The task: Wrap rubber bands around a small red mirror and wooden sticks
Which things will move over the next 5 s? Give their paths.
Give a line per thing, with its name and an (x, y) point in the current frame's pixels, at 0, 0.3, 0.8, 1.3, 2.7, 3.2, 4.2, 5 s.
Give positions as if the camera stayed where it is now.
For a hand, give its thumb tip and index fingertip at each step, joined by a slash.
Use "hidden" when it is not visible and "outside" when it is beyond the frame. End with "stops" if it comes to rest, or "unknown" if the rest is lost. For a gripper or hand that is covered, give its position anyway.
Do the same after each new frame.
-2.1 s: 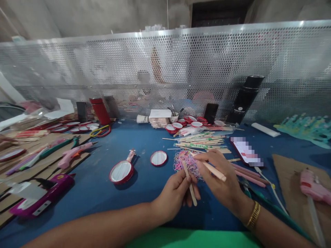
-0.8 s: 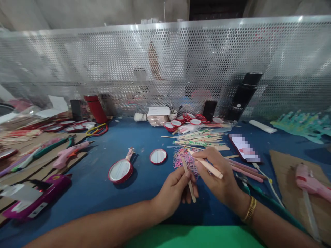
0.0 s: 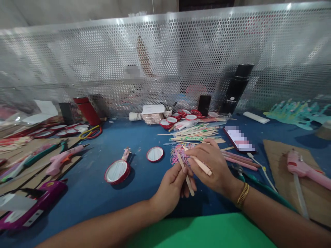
peach-colored pen: (199, 162) (200, 161) (203, 161) (201, 160) (206, 158) stops
right hand: (192, 160)/(185, 156) (192, 159)/(187, 156) (196, 158)/(194, 158) (192, 161)/(184, 154) (197, 155)/(197, 156) (196, 158)/(198, 161) stops

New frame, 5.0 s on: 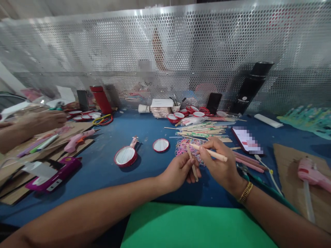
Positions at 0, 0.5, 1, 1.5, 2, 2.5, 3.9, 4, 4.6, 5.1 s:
right hand: (202, 149)/(204, 152) (201, 150)/(203, 153) (201, 150)/(202, 153) (200, 150)/(201, 153) (201, 150)/(203, 154) (201, 150)/(198, 149) (201, 150)/(202, 154) (202, 149)/(202, 153) (202, 151)/(196, 148) (201, 151)/(202, 154)

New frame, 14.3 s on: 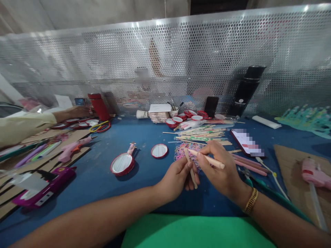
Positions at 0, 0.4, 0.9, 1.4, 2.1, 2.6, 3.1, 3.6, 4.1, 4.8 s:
right hand: (200, 155)/(203, 160) (198, 157)/(199, 161) (200, 157)/(200, 160) (200, 156)/(200, 159) (198, 158)/(192, 153) (199, 156)/(196, 156) (201, 155)/(200, 154) (197, 157)/(198, 160) (198, 156)/(198, 160) (199, 155)/(200, 157)

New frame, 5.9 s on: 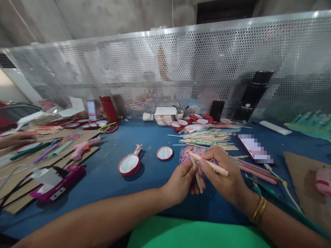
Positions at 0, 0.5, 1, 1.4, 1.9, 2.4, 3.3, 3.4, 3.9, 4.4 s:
flat wooden craft stick: (196, 173) (196, 173) (196, 172) (196, 172) (196, 172) (191, 166) (199, 174) (202, 179) (196, 169) (192, 161)
peach-colored pen: (210, 164) (211, 163) (211, 163) (212, 163) (212, 162) (218, 155) stops
left hand: (201, 163)/(203, 174) (201, 162)/(203, 175) (201, 163)/(203, 175) (201, 162)/(202, 174) (201, 162)/(202, 174) (194, 157)/(195, 166) (206, 170)/(203, 175) (210, 176)/(205, 178) (204, 167)/(200, 169) (199, 158)/(199, 164)
right hand: (204, 160)/(204, 164) (204, 160)/(205, 164) (204, 160)/(204, 163) (205, 160)/(206, 163) (205, 160)/(205, 163) (209, 152)/(204, 147) stops

